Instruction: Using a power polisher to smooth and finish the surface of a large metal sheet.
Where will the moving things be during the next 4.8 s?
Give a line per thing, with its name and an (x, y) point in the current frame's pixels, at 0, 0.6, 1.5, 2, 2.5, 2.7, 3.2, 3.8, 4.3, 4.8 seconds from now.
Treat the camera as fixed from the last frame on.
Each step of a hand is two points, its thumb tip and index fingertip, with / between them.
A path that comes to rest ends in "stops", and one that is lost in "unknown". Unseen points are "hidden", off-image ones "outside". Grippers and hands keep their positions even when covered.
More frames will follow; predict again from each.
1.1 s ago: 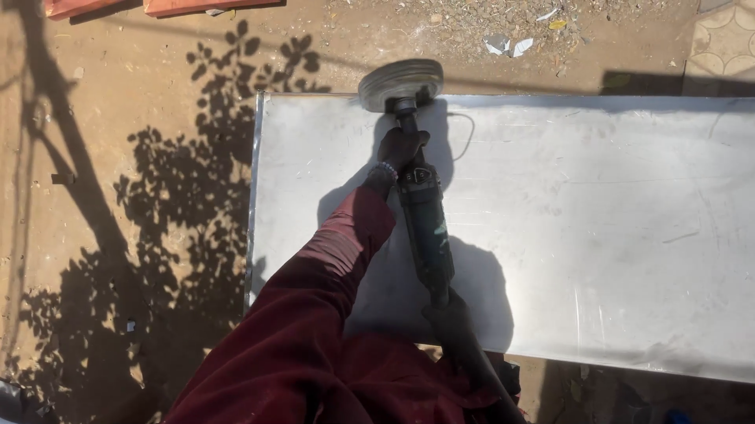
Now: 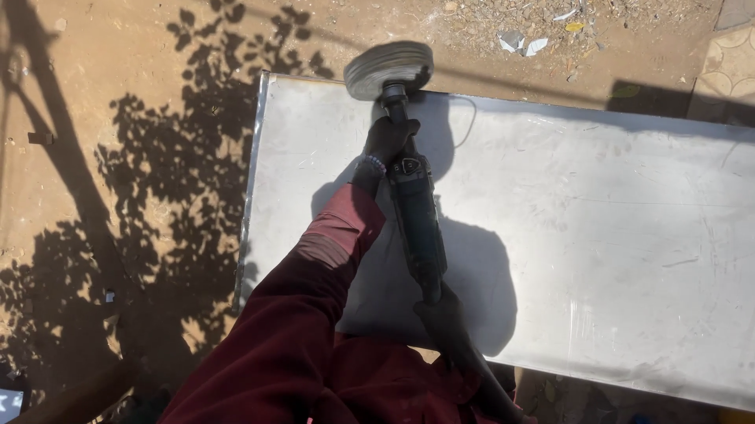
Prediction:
green power polisher with buffing wheel: (410, 179) (512, 200) (425, 184) (342, 169) (388, 184) (452, 194) (407, 229) (354, 271) (363, 278) (370, 290)
small blue polishing compound piece: hidden hidden hidden hidden hidden hidden hidden hidden (423, 177) (475, 102)
left hand: (417, 129)/(412, 135) (531, 151)/(513, 152) (431, 132)/(425, 138) (344, 114)/(334, 116) (391, 131)/(388, 137) (463, 141)/(456, 145) (394, 173)/(393, 178) (316, 223)/(322, 216) (321, 233)/(326, 239) (327, 248)/(326, 253)
right hand: (422, 309)/(423, 298) (483, 332)/(489, 330) (423, 314)/(427, 303) (364, 286)/(372, 276) (403, 309)/(409, 305) (439, 321)/(447, 319) (450, 342)/(468, 336) (340, 233)/(342, 224) (425, 165)/(423, 174) (485, 102)/(486, 101)

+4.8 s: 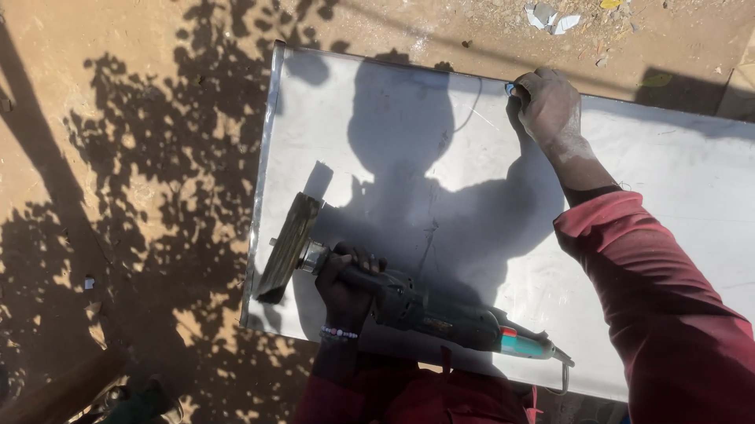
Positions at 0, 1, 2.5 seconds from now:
green power polisher with buffing wheel: (401, 306) (407, 316) (399, 327)
small blue polishing compound piece: (511, 88) (442, 67) hidden
left hand: (351, 258)/(351, 263) (363, 273)/(359, 278) (368, 284)/(375, 278)
right hand: (522, 89)/(523, 87) (443, 64)/(446, 65) (397, 45)/(398, 53)

